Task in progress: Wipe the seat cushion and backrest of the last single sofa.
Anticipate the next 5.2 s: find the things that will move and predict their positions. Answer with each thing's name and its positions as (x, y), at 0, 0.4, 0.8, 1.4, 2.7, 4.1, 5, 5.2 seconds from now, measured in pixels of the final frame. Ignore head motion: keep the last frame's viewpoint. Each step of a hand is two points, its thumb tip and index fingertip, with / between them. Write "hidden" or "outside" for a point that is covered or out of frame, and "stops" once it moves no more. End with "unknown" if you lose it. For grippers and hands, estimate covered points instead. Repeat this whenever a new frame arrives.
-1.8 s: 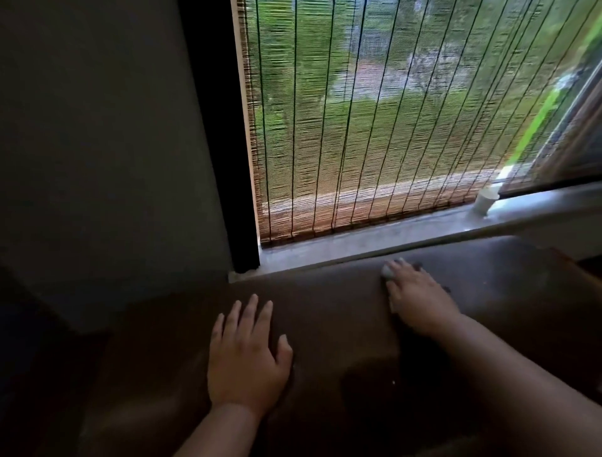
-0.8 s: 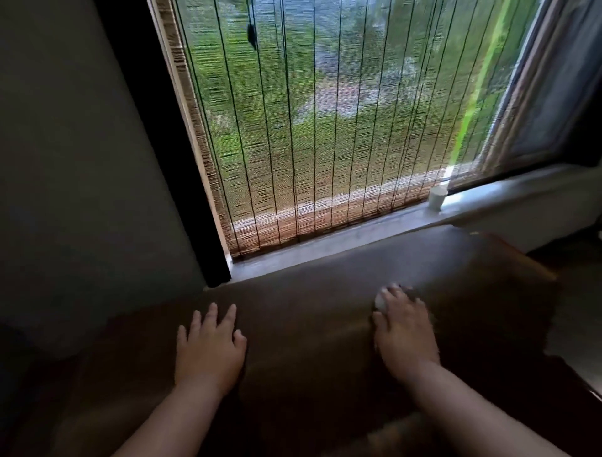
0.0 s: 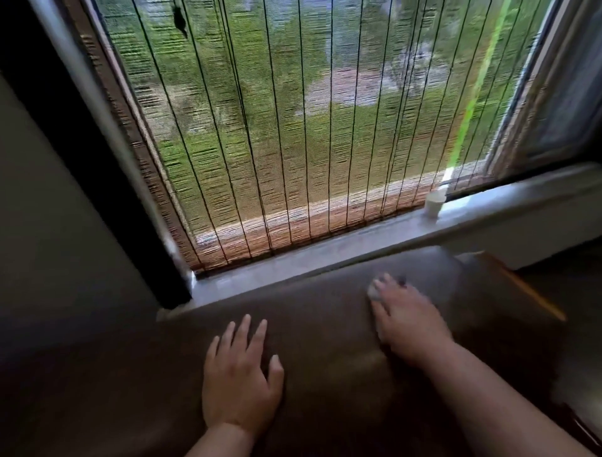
small gray rag: (377, 288) (356, 264) (371, 309) (473, 295) (445, 269) (471, 369) (450, 387) (443, 381)
left hand: (272, 360)/(263, 332) (274, 356)/(266, 327) (270, 353)/(260, 327) (362, 321)/(343, 288) stops
right hand: (373, 298)/(373, 275) (354, 270)/(352, 260) (373, 332)/(362, 304) (464, 307)/(464, 284) (436, 273)/(441, 255) (459, 350)/(488, 374) (441, 368)/(469, 392) (424, 359)/(470, 386)

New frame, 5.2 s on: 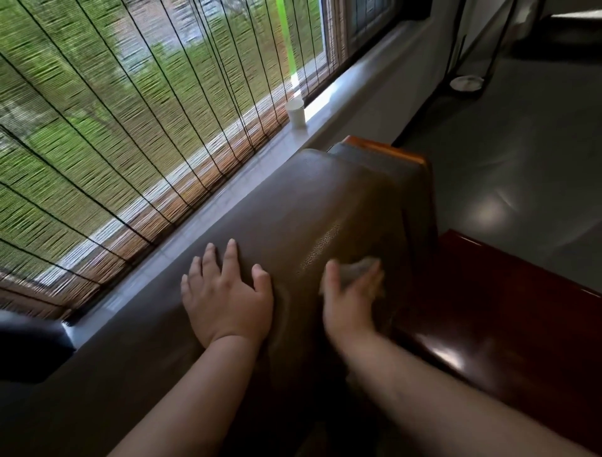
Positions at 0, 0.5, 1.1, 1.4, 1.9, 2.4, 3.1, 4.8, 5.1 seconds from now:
small gray rag: (357, 272) (389, 270) (410, 274) (400, 279) (401, 240) (373, 250) (300, 337) hidden (330, 302)
left hand: (254, 264)/(229, 239) (323, 258)/(316, 216) (329, 266)/(317, 218) (331, 264)/(319, 217) (324, 259)/(318, 218) (318, 256)/(318, 220) (270, 292)/(281, 254) (278, 298)/(282, 259) (257, 304)/(275, 270)
right hand: (332, 264)/(380, 262) (379, 247)/(397, 267) (407, 259)/(403, 266) (407, 265)/(387, 282) (391, 225)/(409, 230) (350, 243)/(385, 233) (259, 357)/(315, 315) unknown

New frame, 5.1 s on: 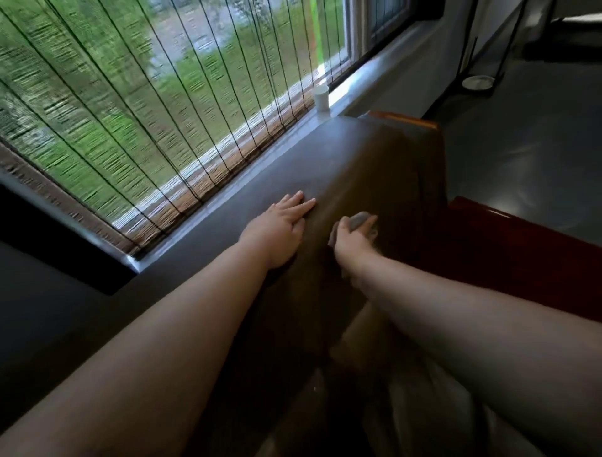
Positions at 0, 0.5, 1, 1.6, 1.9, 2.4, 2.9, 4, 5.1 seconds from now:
small gray rag: (356, 224) (331, 250) (314, 274) (301, 311) (310, 259) (288, 310) (293, 336) (254, 358) (177, 440)
left hand: (302, 215)/(314, 193) (262, 261)/(265, 232) (264, 260)/(244, 228) (261, 265)/(245, 234) (245, 262)/(245, 234) (206, 340)/(205, 298) (213, 340)/(203, 292) (209, 339)/(200, 294) (83, 444)/(86, 387)
right hand: (344, 218)/(374, 218) (308, 248)/(350, 242) (288, 279)/(337, 261) (264, 318)/(311, 288) (285, 257)/(330, 241) (261, 315)/(300, 289) (275, 337)/(310, 320) (226, 374)/(269, 331) (145, 455)/(200, 411)

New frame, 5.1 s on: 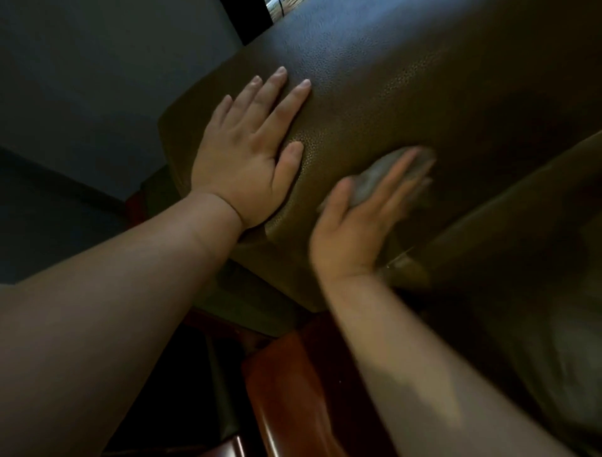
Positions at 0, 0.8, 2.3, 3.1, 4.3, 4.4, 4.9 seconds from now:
small gray rag: (384, 177) (395, 247) (532, 196) outside outside outside outside
left hand: (298, 138)/(298, 81) (318, 154)/(310, 87) (435, 206)/(471, 158) (489, 209)/(517, 150) (520, 191)/(552, 153) (519, 193)/(552, 151) (518, 201)/(549, 150)
right hand: (352, 177)/(412, 157) (368, 248)/(417, 237) (497, 201)/(540, 179) (599, 136)/outside outside outside outside

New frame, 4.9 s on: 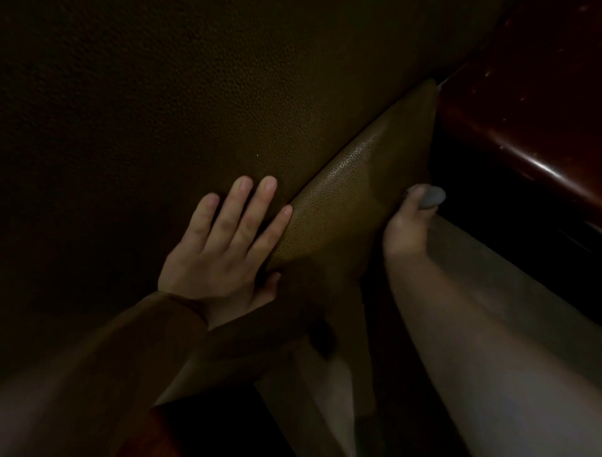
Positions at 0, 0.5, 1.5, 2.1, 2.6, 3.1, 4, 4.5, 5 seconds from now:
small gray rag: (430, 197) (367, 246) (251, 369) (234, 344) (302, 259) outside hidden hidden hidden
left hand: (274, 259)/(278, 193) (275, 259)/(281, 194) (177, 411)/(151, 366) (156, 416)/(142, 371) (165, 409)/(148, 365) outside/(166, 415) unknown
right hand: (421, 187)/(426, 192) (349, 243)/(384, 236) (228, 368)/(280, 352) (214, 334)/(271, 314) (268, 265)/(325, 242) outside unknown

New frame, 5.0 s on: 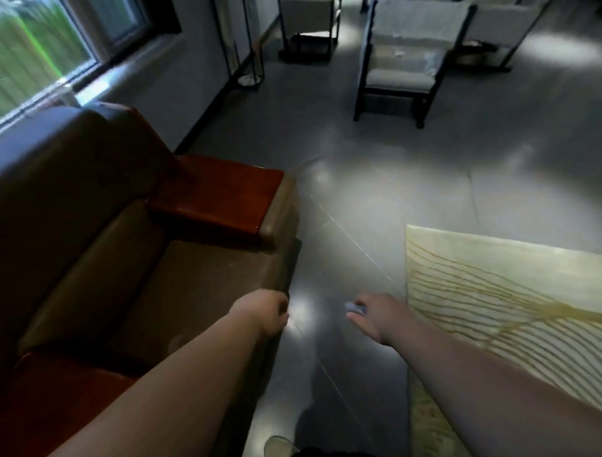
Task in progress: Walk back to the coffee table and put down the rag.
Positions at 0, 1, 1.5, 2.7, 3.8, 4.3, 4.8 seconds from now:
small gray rag: (355, 308) outside outside hidden hidden hidden hidden
left hand: (287, 315)/(290, 304) outside outside unknown
right hand: (346, 313)/(357, 311) outside outside unknown

